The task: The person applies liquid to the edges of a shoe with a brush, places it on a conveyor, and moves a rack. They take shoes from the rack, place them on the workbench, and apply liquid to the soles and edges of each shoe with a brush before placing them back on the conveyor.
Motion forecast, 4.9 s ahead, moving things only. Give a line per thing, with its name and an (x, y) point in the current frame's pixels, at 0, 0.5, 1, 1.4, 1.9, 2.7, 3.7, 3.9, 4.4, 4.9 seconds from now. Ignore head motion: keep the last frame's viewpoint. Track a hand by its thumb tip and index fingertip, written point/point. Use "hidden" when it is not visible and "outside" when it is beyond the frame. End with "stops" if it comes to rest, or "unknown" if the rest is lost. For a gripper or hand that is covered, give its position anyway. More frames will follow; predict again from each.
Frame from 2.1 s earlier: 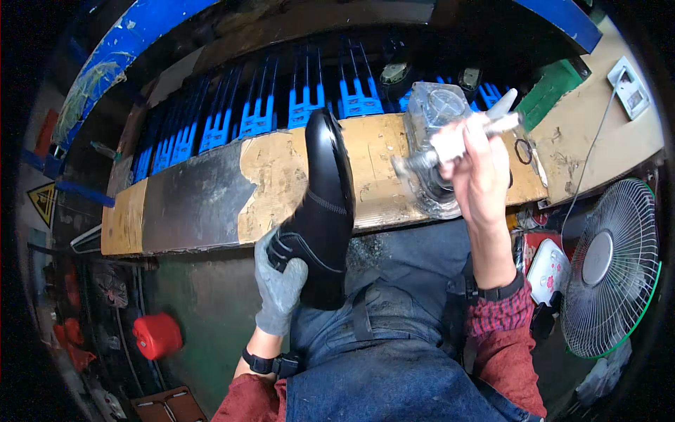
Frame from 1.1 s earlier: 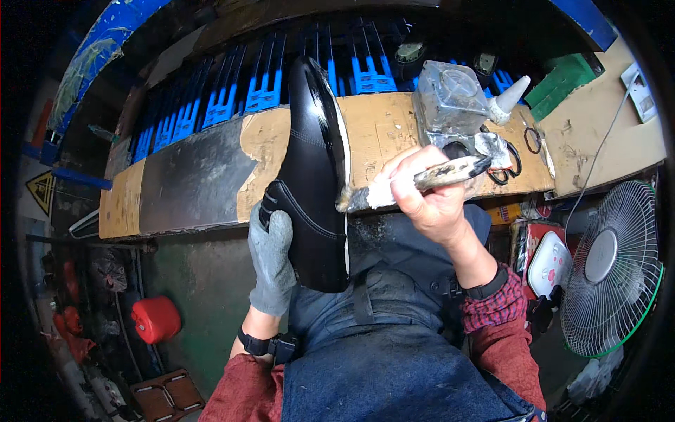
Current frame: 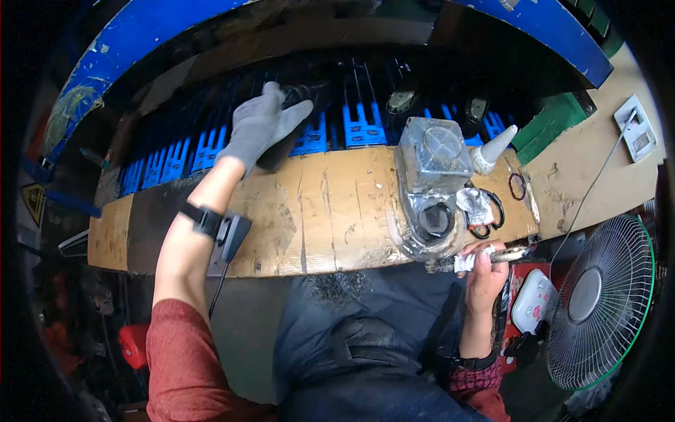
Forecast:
black leather shoe: (290, 124) (315, 118) stops
glue brush with white-wrapped handle: (477, 260) (491, 252) (473, 188) (461, 183) (449, 186) (489, 207) (467, 187) stops
grey work glove: (259, 124) (269, 135) (177, 240) stops
left hand: (308, 110)/(276, 100) (307, 116)/(284, 92) (191, 212)/(173, 201) stops
right hand: (481, 250)/(480, 251) (493, 242)/(488, 244) (463, 189)/(474, 187) (446, 186)/(460, 173) (475, 197)/(477, 197) (484, 195)/(487, 194) (477, 183)/(472, 180) (478, 188)/(474, 185) (476, 187)/(471, 185) (486, 187)/(468, 201)

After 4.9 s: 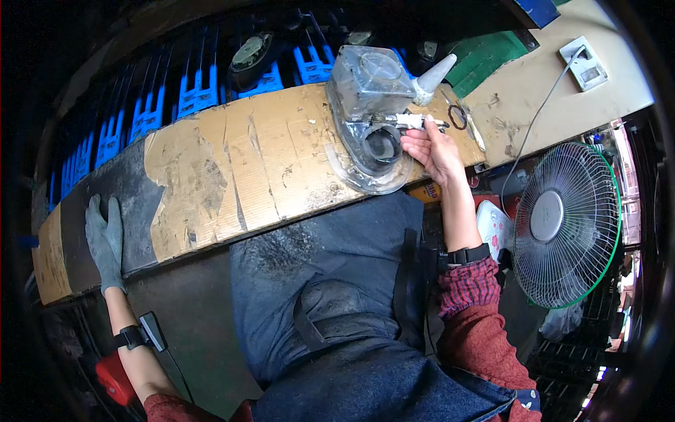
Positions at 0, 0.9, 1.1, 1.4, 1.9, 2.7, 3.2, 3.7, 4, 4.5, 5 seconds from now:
strip of dried glue: hidden hidden hidden hidden (368, 187) (358, 183) (359, 185) (349, 178) (369, 186) (446, 173) (448, 242)
grey work glove: (104, 238) (106, 241) (107, 248) (110, 251) (109, 253) (130, 244) (296, 163) stops
left hand: (110, 201)/(94, 196) (101, 209)/(89, 198) (102, 215)/(93, 207) (106, 219)/(97, 213) (108, 221)/(98, 215) (127, 208)/(118, 195) (334, 146)/(319, 121) (336, 148)/(321, 122) (336, 148)/(320, 122) (325, 146)/(323, 123) (328, 147)/(328, 124)
right hand: (428, 116)/(410, 133) (374, 240)/(373, 246) (378, 233)/(376, 239) (371, 233)/(370, 238) (396, 199)/(400, 194) (383, 189)/(388, 190) (382, 191)/(386, 192) (358, 189)/(364, 186) (393, 187)/(397, 185) (461, 188)/(462, 187) (455, 251)/(455, 250)

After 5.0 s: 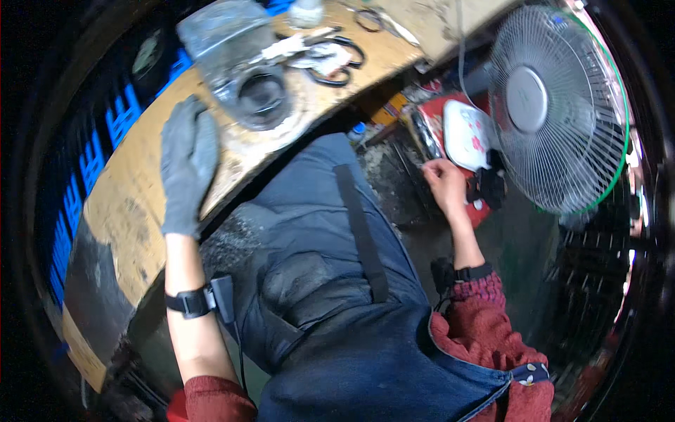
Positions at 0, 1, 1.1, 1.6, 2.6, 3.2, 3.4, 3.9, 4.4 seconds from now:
strip of dried glue: (418, 164) (391, 187) hidden hidden hidden hidden hidden hidden hidden
grey work glove: (189, 158) (188, 156) (174, 165) (249, 311) (103, 256) (111, 223) (114, 229) (123, 226) (102, 240)
black cloth sleeve: (488, 184) (488, 184) (488, 184) (488, 184) (488, 184) (488, 184) (484, 182) (498, 176) (339, 166)
left hand: (213, 126)/(204, 105) (194, 117)/(186, 98) (172, 123)/(160, 105) (213, 282)/(260, 231) (110, 245)/(78, 211) (103, 240)/(76, 236) (110, 265)/(87, 259) (129, 264)/(101, 254) (244, 273)/(209, 246)
right hand: (429, 171)/(430, 169) (395, 188)/(400, 194) (391, 177)/(396, 187) (248, 253)/(249, 219) (225, 228)/(215, 186) (497, 182)/(502, 181) (485, 168)/(493, 169) (478, 181)/(482, 179) (357, 215)/(356, 209)

